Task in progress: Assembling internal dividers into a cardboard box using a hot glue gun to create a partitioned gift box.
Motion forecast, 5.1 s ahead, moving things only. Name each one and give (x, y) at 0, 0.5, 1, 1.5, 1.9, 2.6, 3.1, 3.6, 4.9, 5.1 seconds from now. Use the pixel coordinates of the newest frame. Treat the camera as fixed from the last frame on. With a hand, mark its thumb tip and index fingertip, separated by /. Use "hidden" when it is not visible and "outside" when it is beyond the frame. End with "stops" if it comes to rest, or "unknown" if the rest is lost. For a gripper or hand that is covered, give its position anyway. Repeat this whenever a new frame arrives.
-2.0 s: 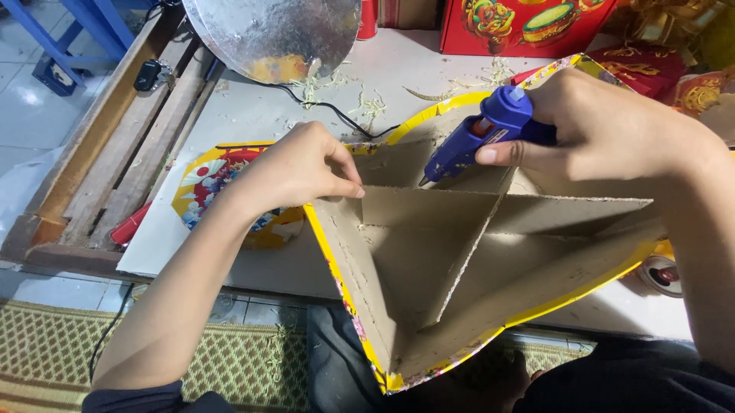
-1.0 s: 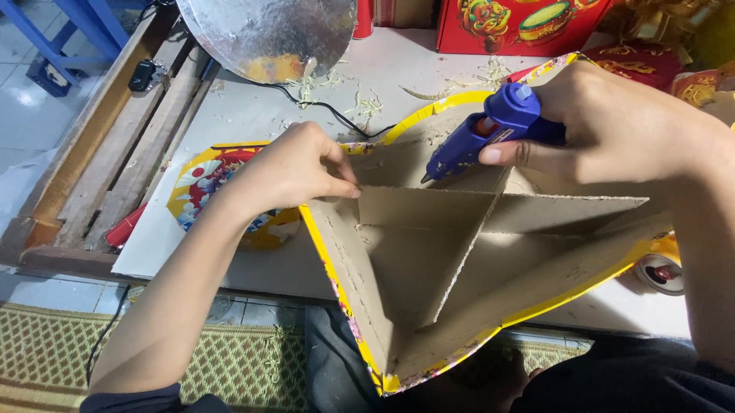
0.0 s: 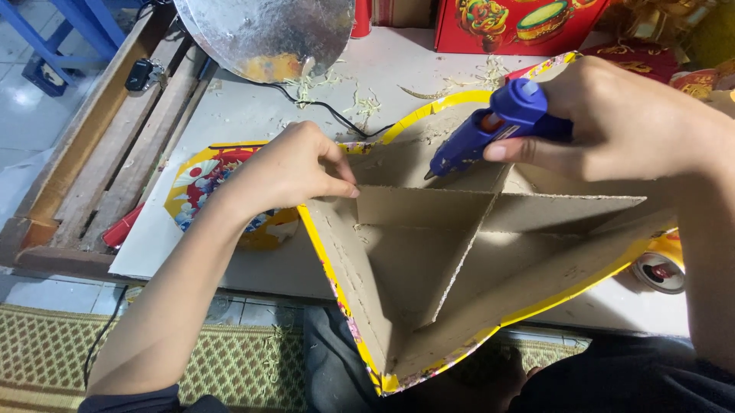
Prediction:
blue hot glue gun: (490, 126) (480, 138) (478, 138) (491, 127) (483, 137) stops
right hand: (508, 166)/(533, 163) (493, 172)/(546, 168) (491, 172)/(534, 169) (507, 167)/(534, 162) (500, 172)/(541, 169) (497, 173)/(558, 170) (501, 173)/(550, 168) stops

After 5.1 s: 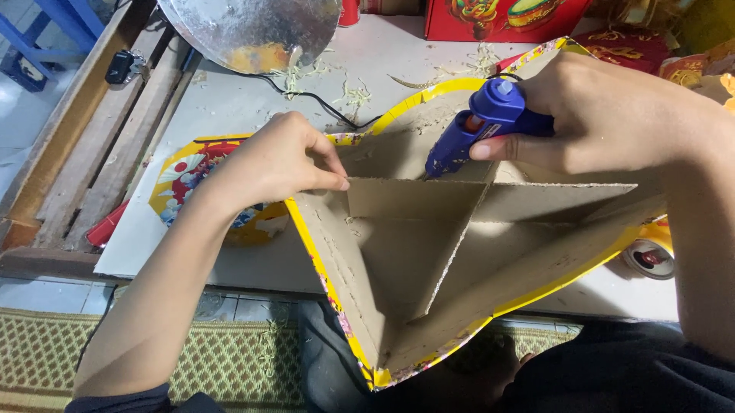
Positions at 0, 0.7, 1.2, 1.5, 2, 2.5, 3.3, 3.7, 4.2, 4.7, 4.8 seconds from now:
blue hot glue gun: (477, 124) (483, 123) (495, 115) (485, 121) (485, 122) (489, 120) (540, 96) (524, 116) (513, 130) (509, 130) (526, 115)
right hand: (495, 162)/(543, 154) (503, 163)/(544, 152) (512, 156)/(533, 147) (505, 158)/(547, 147) (505, 160)/(546, 153) (509, 158)/(564, 150) (555, 142)/(555, 119) (536, 157)/(551, 151) (523, 167)/(569, 169) (525, 166)/(562, 162) (537, 160)/(558, 147)

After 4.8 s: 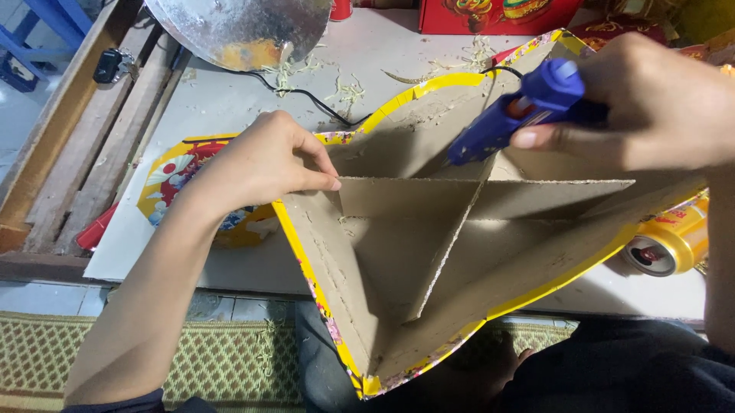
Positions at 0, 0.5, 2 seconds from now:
blue hot glue gun: (519, 110) (500, 126) (506, 127)
right hand: (530, 155)/(551, 142) (518, 163)/(547, 146) (522, 167)/(563, 158)

